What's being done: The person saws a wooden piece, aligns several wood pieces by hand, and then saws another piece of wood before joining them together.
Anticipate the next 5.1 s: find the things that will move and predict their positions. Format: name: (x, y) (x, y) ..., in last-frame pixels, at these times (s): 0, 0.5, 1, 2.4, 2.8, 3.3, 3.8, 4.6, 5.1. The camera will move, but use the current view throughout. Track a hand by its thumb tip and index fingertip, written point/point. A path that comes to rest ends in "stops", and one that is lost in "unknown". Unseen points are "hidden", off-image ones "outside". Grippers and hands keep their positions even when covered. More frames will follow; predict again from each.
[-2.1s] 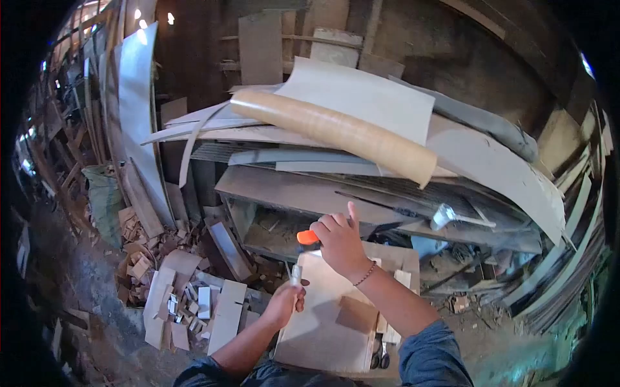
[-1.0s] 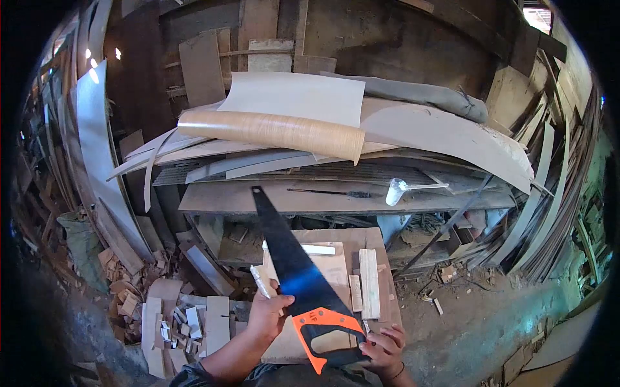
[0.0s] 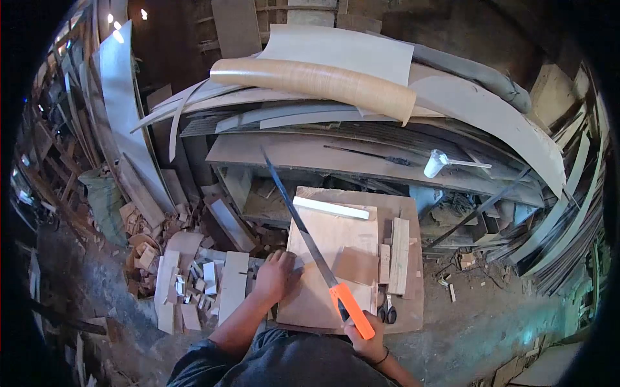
hand saw with orange handle: (323, 266) (312, 265) (310, 267) (336, 306) (321, 279) (319, 296) (312, 279) (312, 284) (304, 261)
left hand: (303, 271)/(294, 261) (299, 269)/(296, 255) (299, 268)/(296, 256) (299, 267)/(293, 257) (297, 262)/(291, 250) (295, 259)/(282, 258) (295, 255)/(279, 269) (295, 253)/(288, 264) (297, 255)/(288, 265)
right hand: (343, 327)/(349, 326) (334, 322)/(338, 322) (330, 324)/(336, 324) (362, 369)/(366, 360) (341, 339)/(346, 335) (328, 349)/(337, 346) (326, 341)/(335, 339) (322, 344)/(330, 338) (319, 316)/(325, 316)

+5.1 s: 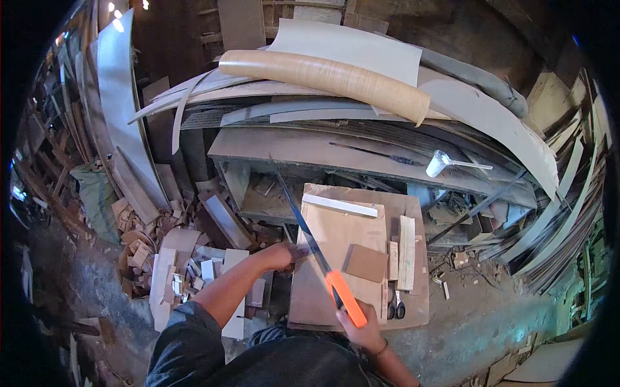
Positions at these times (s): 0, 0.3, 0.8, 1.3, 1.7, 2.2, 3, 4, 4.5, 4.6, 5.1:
hand saw with orange handle: (321, 258) (342, 296) (320, 259) (320, 255) (357, 302) (343, 293) (357, 301) (331, 275) (326, 262) (321, 261) (330, 265)
left hand: (308, 253)/(297, 262) (299, 254)/(297, 256) (303, 253)/(296, 258) (306, 250)/(295, 263) (306, 253)/(294, 261) (296, 259)/(297, 253) (303, 252)/(298, 252) (301, 249)/(298, 249) (304, 246)/(295, 256) (305, 247)/(297, 250) (298, 249)/(300, 249)
right hand: (337, 313)/(342, 312) (368, 360)/(368, 354) (336, 317)/(343, 318) (340, 311)/(345, 310) (393, 368)/(392, 357) (373, 356)/(376, 352) (395, 365)/(394, 357) (345, 328)/(350, 325) (346, 321)/(349, 318) (341, 318)/(344, 312) (354, 324)/(355, 318)

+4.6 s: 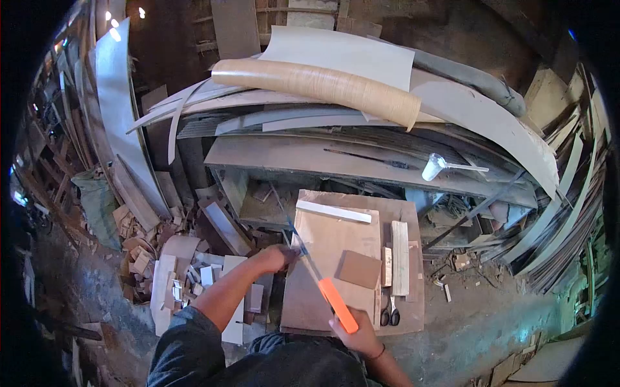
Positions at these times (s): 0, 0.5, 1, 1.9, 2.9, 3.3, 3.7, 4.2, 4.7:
hand saw with orange handle: (313, 268) (321, 272) (346, 303) (315, 267) (345, 300) (323, 277) (343, 285) (309, 279) (318, 285)
short notched wood strip: (294, 252) (293, 252) (294, 253) (293, 250) (294, 250) (294, 250) (294, 245) (280, 247) (315, 254)
left hand: (299, 253)/(292, 257) (293, 256)/(295, 255) (291, 257)/(291, 257) (293, 258)/(295, 254) (290, 255)/(293, 254) (291, 255)/(297, 249) (290, 245)/(288, 257) (275, 250)/(284, 252) (316, 257)/(315, 261)
right hand: (333, 325)/(336, 318) (345, 330)/(347, 325) (382, 369)/(385, 353) (331, 324)/(338, 322) (381, 370)/(383, 357) (340, 336)/(345, 334) (355, 358)/(358, 355) (344, 332)/(343, 330) (363, 338)/(364, 324)

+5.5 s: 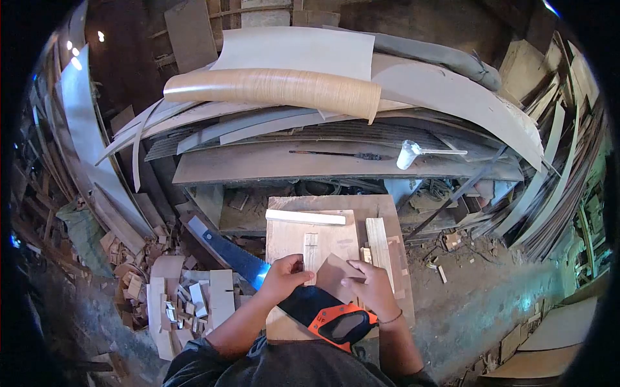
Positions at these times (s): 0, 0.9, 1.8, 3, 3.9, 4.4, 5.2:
hand saw with orange handle: (294, 298) (294, 298) (294, 298) (294, 298) (294, 298) (289, 306) (285, 312)
short notched wood strip: (310, 258) (319, 266) (319, 266) (305, 271) (320, 291) (294, 283) (266, 297)
brown square wood piece: (338, 277) (342, 285) (337, 288) (332, 272) (324, 281) stops
left hand: (312, 273)/(311, 266) (318, 281)/(318, 271) (313, 278)/(316, 277) (301, 279)/(307, 273) (315, 299)/(317, 291) (287, 287)/(294, 284) (261, 315)/(267, 299)
right hand: (345, 282)/(350, 265) (347, 279)/(348, 267) (345, 281)/(344, 270) (341, 278)/(348, 261) (327, 292)/(329, 279) (344, 338)/(339, 326) (336, 363)/(329, 350)

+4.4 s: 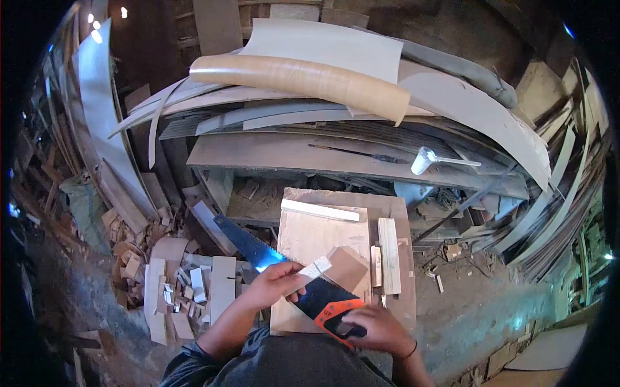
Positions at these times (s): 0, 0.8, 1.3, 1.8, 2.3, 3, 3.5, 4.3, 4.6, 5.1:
hand saw with orange handle: (310, 293) (305, 300) (331, 285) (296, 277) (294, 276) (342, 334) (304, 282) (356, 315) (347, 323) (339, 311)
short notched wood strip: (308, 274) (282, 283) (276, 274) (286, 266) (288, 264) (288, 263) (289, 261) (289, 253) stops
left hand: (302, 277)/(308, 275) (276, 302)/(282, 287) (277, 284)/(271, 269) (291, 273)/(287, 259) (292, 272)/(289, 259) (292, 271)/(286, 263) (293, 270)/(288, 258) (294, 262)/(286, 255) (294, 260)/(288, 252) (295, 261)/(293, 250)
right hand: (352, 332)/(348, 319) (341, 357)/(336, 344) (345, 336)/(347, 339) (325, 324)/(329, 325) (318, 321)/(323, 321) outside/(383, 378) (334, 329)/(337, 326) (390, 371)/(395, 371) (368, 380)/(374, 374) (357, 371)/(366, 366)

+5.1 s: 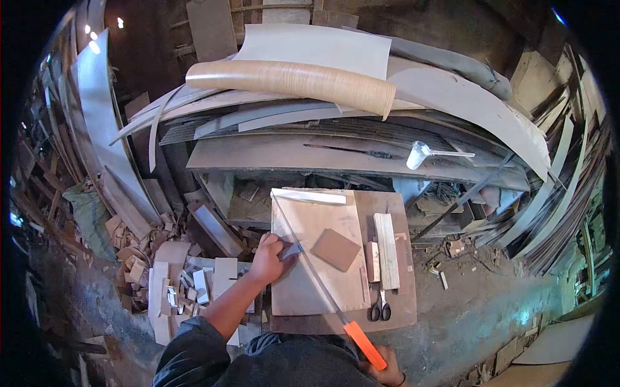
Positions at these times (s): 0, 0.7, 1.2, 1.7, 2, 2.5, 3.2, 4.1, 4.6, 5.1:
hand saw with orange handle: (332, 303) (314, 272) (315, 268) (312, 268) (313, 272) (313, 281) (309, 276) (340, 321) (340, 318) (319, 293)
left hand: (292, 257)/(289, 246) (294, 258)/(289, 245) (276, 222)/(276, 214) (281, 224)/(281, 219) (284, 252)/(278, 239) (291, 260)/(287, 249) (292, 261)/(289, 249) (291, 260)/(287, 251) (293, 261)/(287, 252) (296, 264)/(292, 254)
right hand: (355, 366)/(365, 361) (330, 330)/(336, 326) (335, 333)/(340, 330) (335, 334)/(341, 332) (332, 332)/(338, 331) (332, 340)/(338, 338) (327, 333)/(331, 331) (372, 384)/(372, 373) (372, 383)/(374, 373) (341, 354)/(345, 350)

